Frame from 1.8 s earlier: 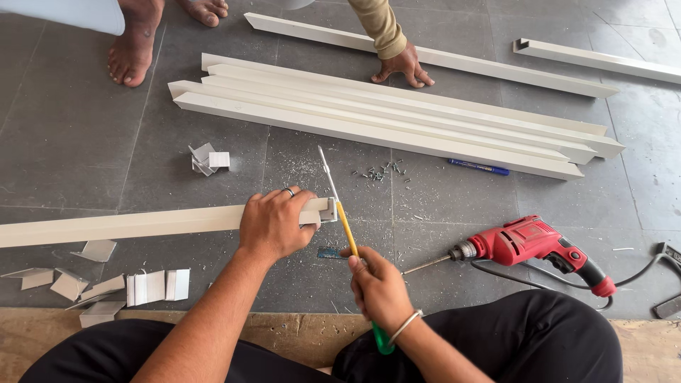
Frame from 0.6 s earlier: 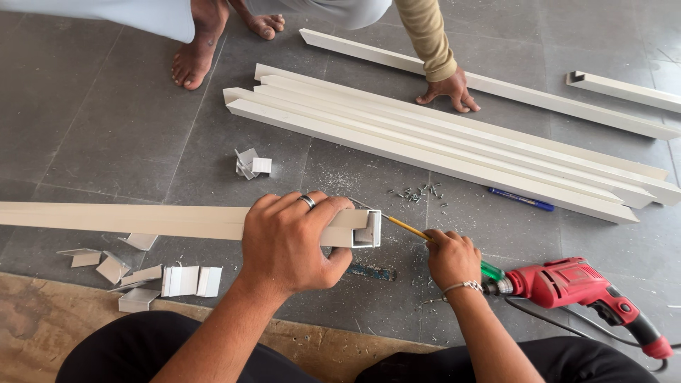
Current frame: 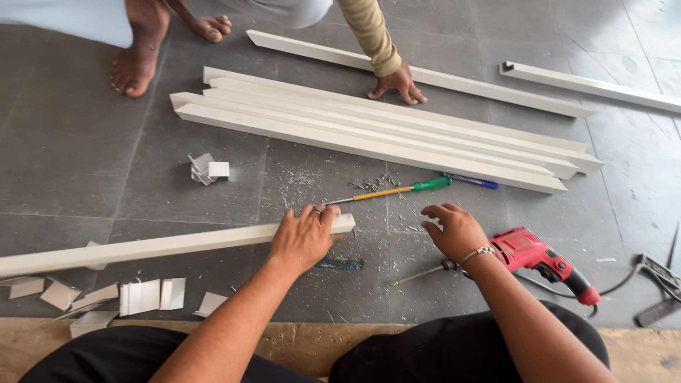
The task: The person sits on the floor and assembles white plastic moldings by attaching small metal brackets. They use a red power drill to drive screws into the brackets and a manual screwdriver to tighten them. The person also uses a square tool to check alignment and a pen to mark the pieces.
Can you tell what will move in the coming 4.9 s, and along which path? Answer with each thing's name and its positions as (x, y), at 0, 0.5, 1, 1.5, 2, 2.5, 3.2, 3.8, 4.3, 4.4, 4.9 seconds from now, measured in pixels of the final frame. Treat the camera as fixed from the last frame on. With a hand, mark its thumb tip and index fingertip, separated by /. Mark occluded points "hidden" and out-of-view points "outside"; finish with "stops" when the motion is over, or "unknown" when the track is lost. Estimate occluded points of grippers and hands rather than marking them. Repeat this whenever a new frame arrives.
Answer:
long white molding: (176, 244) (190, 255) (193, 254) (195, 244) (200, 243) stops
left hand: (339, 235)/(329, 212) (347, 246)/(333, 219) (353, 253)/(345, 226) (359, 253)/(348, 222) (365, 250)/(357, 220) (361, 248)/(353, 220) (360, 248)/(351, 220) stops
right hand: (424, 223)/(423, 212) (374, 190)/(380, 183) (375, 190)/(378, 187) (376, 192)/(373, 188) (398, 213)/(392, 208) (383, 294)/(378, 288) (388, 287)/(384, 284) (381, 281)/(380, 276) (387, 270)/(393, 265) (396, 267)/(400, 265) (401, 231)/(406, 228)

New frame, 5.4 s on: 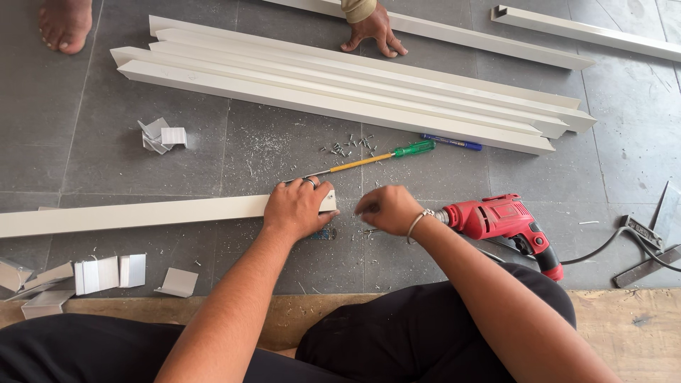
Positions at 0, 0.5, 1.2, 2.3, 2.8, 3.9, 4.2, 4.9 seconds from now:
red power drill: (500, 219) (500, 219) (500, 214) (498, 213) (498, 211) (577, 170) (639, 172) (474, 164)
left hand: (335, 217)/(326, 188) (336, 216)/(328, 188) (335, 216)/(327, 188) (337, 219)/(329, 189) (337, 219)/(328, 189) (336, 217)/(324, 195) (340, 216)/(330, 195) (350, 217)/(339, 192)
right hand: (367, 217)/(360, 213) (367, 243)/(359, 243) (371, 234)/(361, 234) (364, 196)/(359, 192) (369, 198)/(360, 190) (587, 163)/(542, 168) (679, 208)/(614, 171) (481, 207)/(460, 136)

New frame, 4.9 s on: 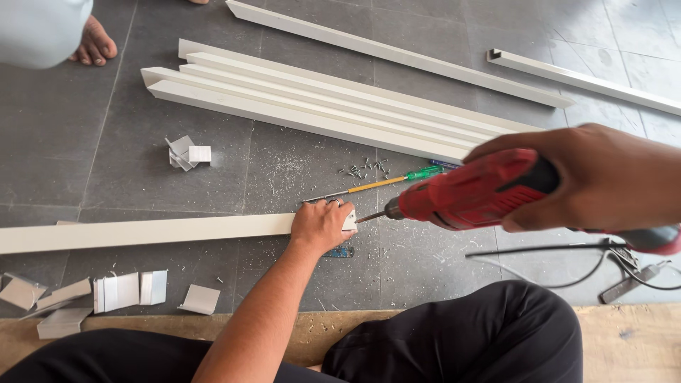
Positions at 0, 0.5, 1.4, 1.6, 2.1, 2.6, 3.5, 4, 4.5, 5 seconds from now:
long white molding: (178, 230) (184, 229) (191, 231) (190, 230) (191, 230) (192, 231) (195, 231) stops
red power drill: (484, 189) (463, 186) (435, 209) (435, 212) (436, 211) (437, 210) (437, 208) (431, 206) (428, 207) (424, 207)
right hand: (498, 229)/(474, 165) (472, 227)/(450, 162) (449, 254)/(434, 185) (450, 256)/(431, 186) (460, 255)/(434, 189) (458, 254)/(434, 184) (459, 250)/(423, 182) (464, 246)/(430, 181) (459, 247)/(423, 183) (457, 241)/(422, 179)

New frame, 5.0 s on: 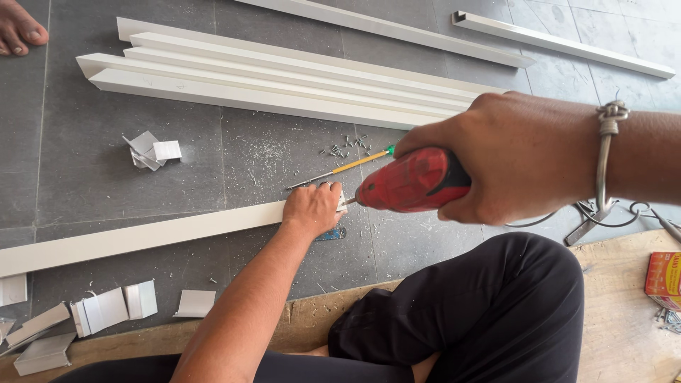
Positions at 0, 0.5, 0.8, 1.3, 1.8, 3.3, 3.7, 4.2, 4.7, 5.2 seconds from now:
long white molding: (172, 230) (173, 227) (173, 228) (174, 228) (176, 228) (155, 230) (156, 231) (172, 231) stops
red power drill: (417, 181) (416, 182) (417, 180) (414, 180) (415, 185) (397, 172) (399, 178) (416, 197) (467, 198) (451, 195)
left hand: (343, 214)/(330, 195) (343, 214)/(328, 197) (342, 214)/(327, 197) (342, 213)/(329, 196) (342, 213)/(328, 197) (335, 212)/(320, 193) (335, 213)/(318, 194) (346, 214)/(332, 197) (351, 207)/(349, 198) (354, 213)/(345, 197)
right hand: (454, 210)/(411, 153) (452, 217)/(406, 157) (453, 213)/(404, 156) (454, 212)/(407, 157) (456, 220)/(406, 161) (425, 209)/(401, 160) (419, 217)/(401, 163) (453, 228)/(409, 178) (514, 232)/(439, 179) (490, 231)/(421, 175)

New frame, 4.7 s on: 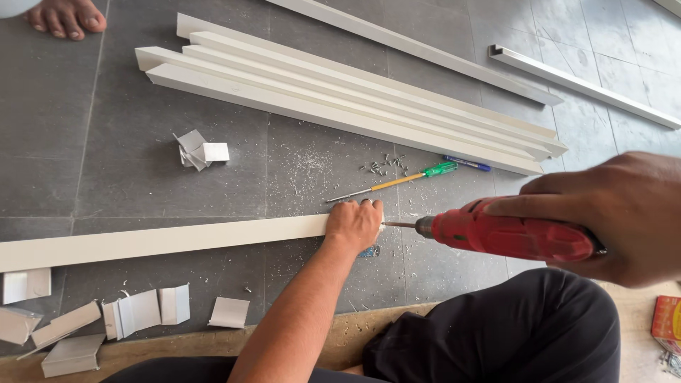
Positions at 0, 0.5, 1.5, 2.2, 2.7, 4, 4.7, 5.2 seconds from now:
long white molding: (191, 237) (197, 235) (181, 232) (170, 233) stops
red power drill: (511, 231) (501, 228) (521, 216) (460, 233) (454, 230) (466, 216) (455, 226) (493, 223)
left hand: (370, 223)/(368, 213) (372, 229)/(365, 212) (364, 230)/(352, 199) (315, 171)/(315, 162) (317, 168)/(303, 163) (325, 164)/(318, 164) (303, 155)/(306, 152) (321, 185)/(320, 182)
right hand: (559, 270)/(482, 209) (542, 268)/(468, 204) (547, 256)/(510, 185) (486, 232)/(452, 234) (480, 228)/(450, 233) (491, 218)/(460, 212) (480, 227)/(448, 229) (511, 240)/(493, 209)

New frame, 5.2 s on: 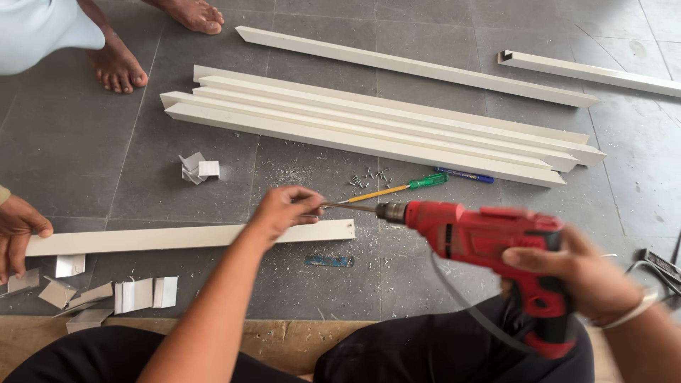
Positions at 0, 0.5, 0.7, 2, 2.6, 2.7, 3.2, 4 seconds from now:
long white molding: (183, 236) (189, 235) (189, 235) (207, 236) (216, 238) (217, 238) (215, 238) (200, 237)
red power drill: (492, 239) (464, 217) (455, 212) (409, 213) (412, 220) (417, 218) (407, 218) (476, 210)
left hand: (319, 199)/(321, 197) (351, 239)/(366, 229) (355, 240)/(370, 228) (371, 243)/(363, 227) (376, 243)/(367, 227) (376, 243)/(368, 226) (377, 243)/(367, 228) (361, 246)/(359, 210)
right hand: (506, 258)/(497, 225) (471, 246)/(475, 205) (467, 243)/(470, 199) (431, 259)/(418, 190) (451, 263)/(411, 194) (452, 264)/(406, 194) (453, 253)/(411, 197) (500, 246)/(479, 178)

